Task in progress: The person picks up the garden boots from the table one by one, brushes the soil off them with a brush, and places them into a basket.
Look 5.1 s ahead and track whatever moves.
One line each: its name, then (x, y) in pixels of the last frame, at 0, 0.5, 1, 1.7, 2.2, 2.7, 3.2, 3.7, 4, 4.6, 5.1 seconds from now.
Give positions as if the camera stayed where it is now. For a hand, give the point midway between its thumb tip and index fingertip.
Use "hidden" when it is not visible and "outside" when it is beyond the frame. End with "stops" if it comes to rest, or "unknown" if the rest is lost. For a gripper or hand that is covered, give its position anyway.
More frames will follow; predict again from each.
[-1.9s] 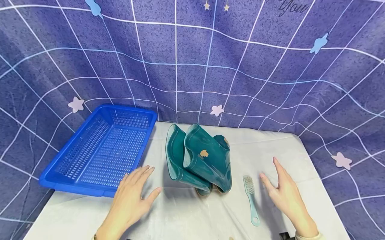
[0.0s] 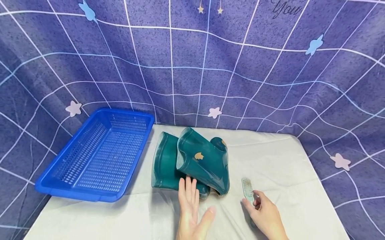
green rubber boot: (205, 161) (207, 160) (209, 161) (218, 157) (231, 164) (245, 164) (227, 170) (219, 173) stops
green rubber boot: (170, 167) (170, 166) (172, 168) (167, 175) (158, 180) stops
light blue scrub brush: (249, 195) (246, 197) (247, 196) (256, 198) (267, 192) (282, 190) (279, 187) (265, 184) (241, 179) (211, 176) (202, 176)
left hand: (192, 189) (193, 171) (198, 166) (205, 161) (222, 160) (235, 158) (207, 166) (194, 173) (188, 167) (182, 161) (180, 161)
right hand: (244, 195) (243, 201) (244, 202) (250, 204) (259, 195) (273, 190) (270, 189) (260, 191) (242, 180) (212, 181) (202, 184)

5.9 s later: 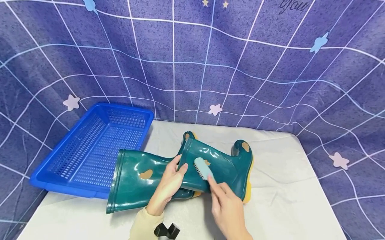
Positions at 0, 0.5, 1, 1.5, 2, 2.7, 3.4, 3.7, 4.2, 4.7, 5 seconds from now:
light blue scrub brush: (207, 174) (215, 174) (205, 174) (218, 173) (216, 172) (213, 174) (219, 173) (223, 171) (218, 173) (221, 169) (218, 172)
right hand: (206, 182) (214, 181) (205, 184) (216, 181) (214, 181) (209, 182) (216, 180) (219, 179) (215, 181) (218, 178) (215, 180)

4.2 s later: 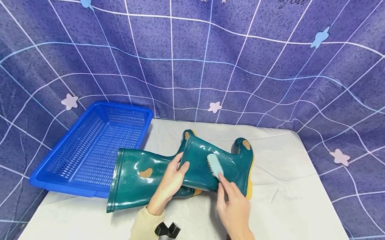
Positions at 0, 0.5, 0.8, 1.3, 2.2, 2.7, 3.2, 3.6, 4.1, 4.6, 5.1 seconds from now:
green rubber boot: (220, 169) (220, 168) (218, 169) (215, 169) (211, 171) stops
light blue scrub brush: (218, 171) (221, 167) (218, 171) (227, 169) (226, 170) (224, 171) (224, 168) (230, 172) (235, 170) (235, 173) (243, 170)
left hand: (184, 156) (185, 156) (182, 157) (178, 157) (176, 163) stops
right hand: (215, 179) (218, 176) (215, 178) (223, 178) (222, 178) (221, 179) (222, 177) (228, 180) (233, 179) (233, 181) (241, 180)

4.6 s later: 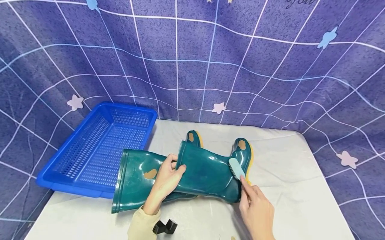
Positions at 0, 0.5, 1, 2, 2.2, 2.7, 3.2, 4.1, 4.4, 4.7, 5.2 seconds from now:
light blue scrub brush: (240, 174) (248, 172) (258, 174) (273, 177) (259, 172) (240, 166) (242, 149) (252, 150) (246, 149) (246, 152) (244, 149)
right hand: (238, 183) (246, 182) (255, 182) (268, 183) (257, 181) (239, 175) (239, 155) (248, 155) (244, 155) stops

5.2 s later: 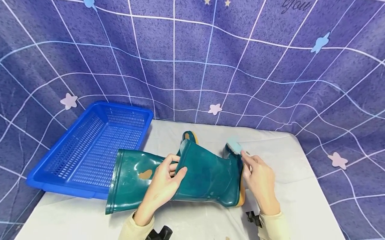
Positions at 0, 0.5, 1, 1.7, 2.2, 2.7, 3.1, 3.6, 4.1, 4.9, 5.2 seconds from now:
green rubber boot: (211, 176) (210, 176) (210, 176) (210, 176) (209, 176) (210, 176) (208, 176) (209, 176) (211, 176) (225, 172) (234, 172)
light blue scrub brush: (239, 150) (254, 147) (233, 153) (241, 151) (261, 149) (230, 154) (262, 150) (239, 153) (255, 153) (247, 156) (251, 156)
left hand: (181, 166) (181, 166) (181, 166) (181, 166) (179, 165) (180, 165) (179, 165) (180, 165) (182, 166) (198, 166) (215, 178)
right hand: (240, 156) (251, 153) (233, 158) (241, 155) (259, 155) (233, 159) (262, 155) (244, 156) (256, 156) (248, 158) (251, 158)

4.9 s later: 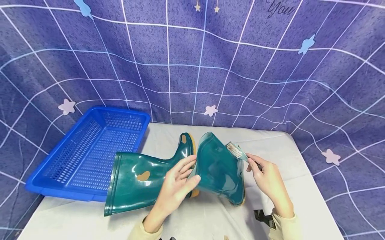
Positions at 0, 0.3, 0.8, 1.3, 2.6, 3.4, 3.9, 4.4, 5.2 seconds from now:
green rubber boot: (220, 170) (228, 170) (226, 170) (234, 169) (225, 176) (221, 174) (206, 169) (194, 171) (187, 164)
light blue scrub brush: (242, 155) (245, 155) (242, 156) (271, 153) (270, 155) (238, 165) (212, 169) (207, 172) (191, 170)
left hand: (193, 165) (210, 176) (221, 167) (222, 156) (217, 126) (205, 127) (180, 143) (161, 153) (161, 155)
right hand: (243, 157) (246, 156) (244, 157) (271, 153) (272, 157) (236, 165) (216, 173) (210, 176) (193, 179)

